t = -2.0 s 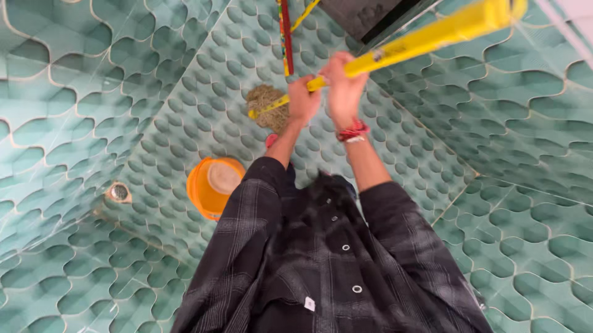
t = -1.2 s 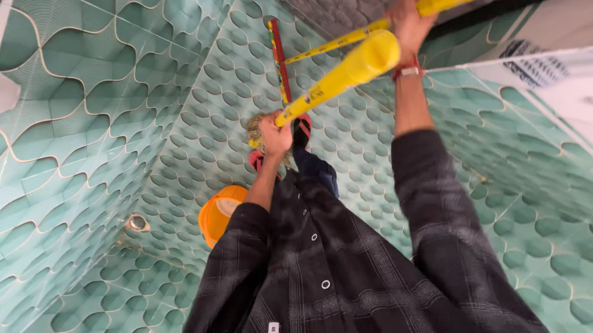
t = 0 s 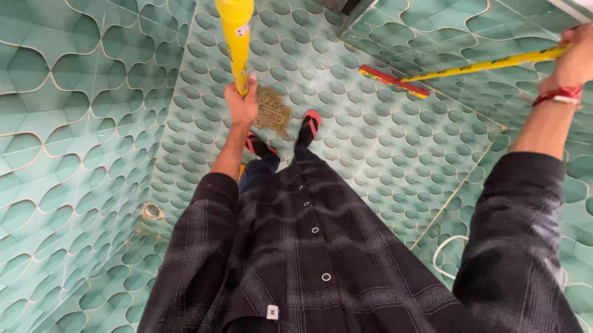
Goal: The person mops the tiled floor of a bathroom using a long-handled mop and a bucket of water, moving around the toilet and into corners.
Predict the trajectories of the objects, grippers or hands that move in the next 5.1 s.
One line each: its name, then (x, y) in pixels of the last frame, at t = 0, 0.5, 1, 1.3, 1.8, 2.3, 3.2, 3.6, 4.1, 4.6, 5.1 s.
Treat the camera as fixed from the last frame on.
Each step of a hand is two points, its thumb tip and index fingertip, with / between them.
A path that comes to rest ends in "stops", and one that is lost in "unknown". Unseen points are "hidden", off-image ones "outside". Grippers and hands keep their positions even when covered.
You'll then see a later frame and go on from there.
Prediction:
string mop with yellow handle: (240, 67) (293, 100) (238, 118) (249, 127) (295, 174) (254, 147) (314, 176) (240, 101) (244, 104) (208, 89) (238, 188)
red floor squeegee with yellow handle: (473, 68) (317, 130) stops
left hand: (254, 76)/(248, 95) (294, 104)/(292, 104) (258, 108)/(252, 115) (264, 110)/(259, 116) (330, 165)/(323, 164) (266, 140)/(259, 136) (326, 175)/(318, 167) (251, 102)/(245, 97) (274, 115)/(269, 110) (229, 93)/(216, 87) (262, 188)/(252, 180)
right hand: outside (290, 122)/(306, 85) (216, 133)/(231, 141) (263, 162)/(268, 178) (248, 238)/(248, 249) (269, 207)/(266, 221) (303, 244)/(290, 249) (244, 157)/(230, 168) (174, 145)/(173, 147) (191, 137)/(185, 149) (186, 262)/(175, 265)

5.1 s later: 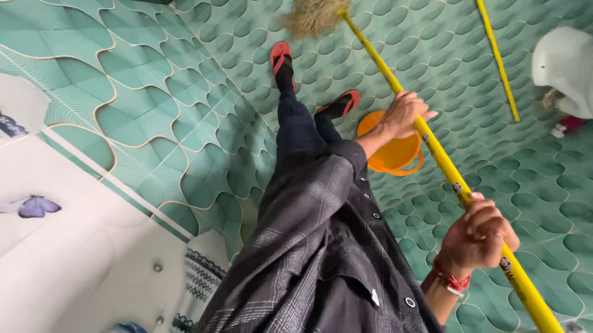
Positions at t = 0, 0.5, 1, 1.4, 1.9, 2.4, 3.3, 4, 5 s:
string mop with yellow handle: (428, 137) (402, 126) (402, 132) (480, 177) (431, 155) (421, 100) (431, 168) (496, 210) (526, 126)
left hand: (434, 115)/(416, 119) (395, 113)/(385, 111) (387, 110)/(375, 111) (475, 160)/(461, 155) (411, 144)/(409, 144) (397, 90)/(383, 88) (410, 163)/(404, 153) (468, 190)/(462, 182) (499, 118)/(488, 108)
right hand: (492, 230)/(477, 239) (482, 174)/(468, 187) (485, 181)/(474, 195) (535, 274)/(505, 276) (486, 247)/(465, 253) (505, 189)/(479, 197) (473, 257)/(451, 258) (542, 279)/(521, 281) (566, 180)/(553, 184)

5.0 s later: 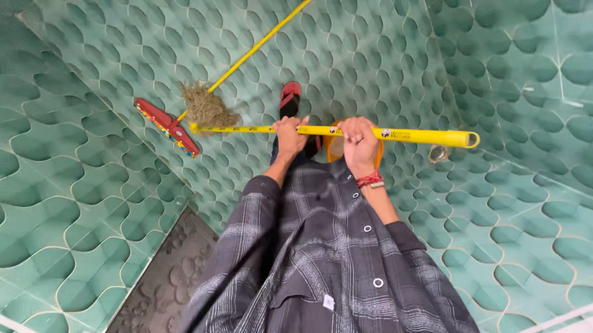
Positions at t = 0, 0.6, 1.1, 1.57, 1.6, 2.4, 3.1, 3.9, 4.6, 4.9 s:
string mop with yellow handle: (313, 130) (403, 115) (425, 120) (478, 126) (486, 132) (448, 144) (502, 175) (457, 8) (453, 148) (419, 109)
left hand: (314, 118)/(304, 129) (416, 100)/(401, 101) (421, 113)/(403, 113) (471, 114)/(450, 119) (481, 117)/(458, 122) (425, 137)/(430, 132) (487, 176)/(479, 170) (445, 12)/(428, 12) (427, 157)/(433, 152) (391, 112)/(394, 109)
right hand: (363, 121)/(365, 137) (413, 153)/(408, 164) (487, 152)/(474, 169) (556, 174)/(542, 191) (563, 180)/(548, 197) (491, 187)/(479, 196) (557, 222)/(544, 231) (513, 32)/(495, 46) (509, 165)/(479, 169) (473, 134)/(437, 142)

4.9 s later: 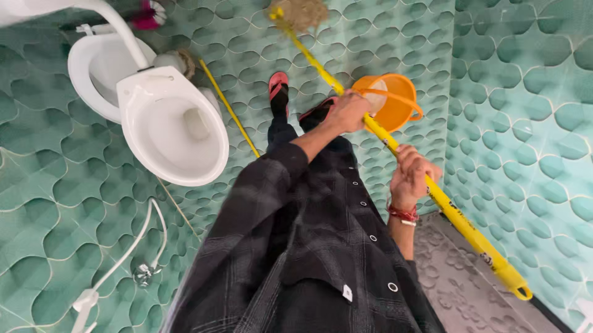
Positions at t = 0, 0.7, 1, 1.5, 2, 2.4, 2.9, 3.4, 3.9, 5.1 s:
string mop with yellow handle: (378, 130) (374, 199) (371, 231) (338, 232) (356, 289) (340, 272) (313, 236) (337, 316) (290, 273) (332, 322)
left hand: (367, 121)/(366, 115) (367, 175)/(357, 176) (356, 213)/(355, 209) (329, 212)/(325, 209) (356, 272)/(351, 264) (330, 253)/(329, 249) (307, 204)/(300, 201) (334, 293)/(331, 288) (288, 253)/(282, 249) (327, 295)/(320, 290)
right hand: (421, 167)/(412, 180) (411, 264)/(402, 265) (405, 287)/(396, 291) (373, 293)/(364, 294) outside outside (337, 289)/(330, 292) outside (305, 317)/(299, 321) outside

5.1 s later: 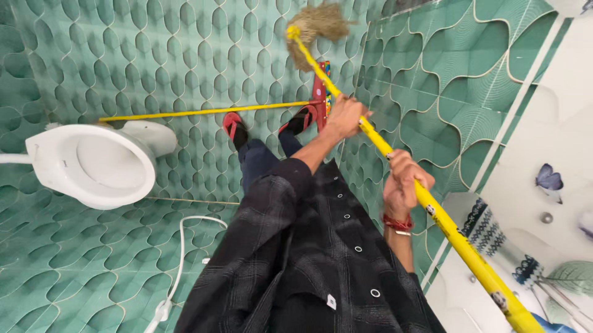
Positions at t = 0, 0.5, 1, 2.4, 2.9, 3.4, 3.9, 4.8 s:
string mop with yellow handle: (372, 133) (323, 78) (434, 35) outside outside outside outside outside
left hand: (370, 117)/(358, 122) (317, 65)/(311, 77) (451, 32)/(434, 42) outside outside outside outside outside
right hand: (407, 177)/(403, 184) (376, 94)/(378, 109) (438, 52)/(436, 77) outside outside outside outside outside

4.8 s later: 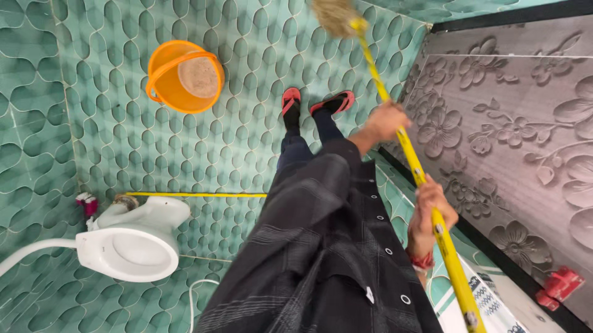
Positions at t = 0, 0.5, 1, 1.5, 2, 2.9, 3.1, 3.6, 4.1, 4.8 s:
string mop with yellow handle: (406, 144) (376, 152) (393, 132) (425, 170) (376, 172) (344, 136) (372, 114) (305, 188) (357, 141) (374, 120)
left hand: (399, 132)/(401, 130) (362, 139)/(360, 131) (376, 115)/(378, 112) (408, 152)/(402, 146) (363, 162)/(361, 160) (330, 110)/(333, 111) (353, 105)/(353, 101) (286, 182)/(289, 176) (345, 130)/(346, 130) (352, 112)/(347, 108)
right hand: (424, 201)/(422, 207) (408, 192)/(402, 196) (446, 183)/(437, 187) (457, 218)/(439, 221) (397, 229)/(377, 230) (362, 173)/(344, 165) (384, 153)/(368, 145) (313, 217)/(299, 206) (369, 175)/(354, 175) (423, 154)/(414, 163)

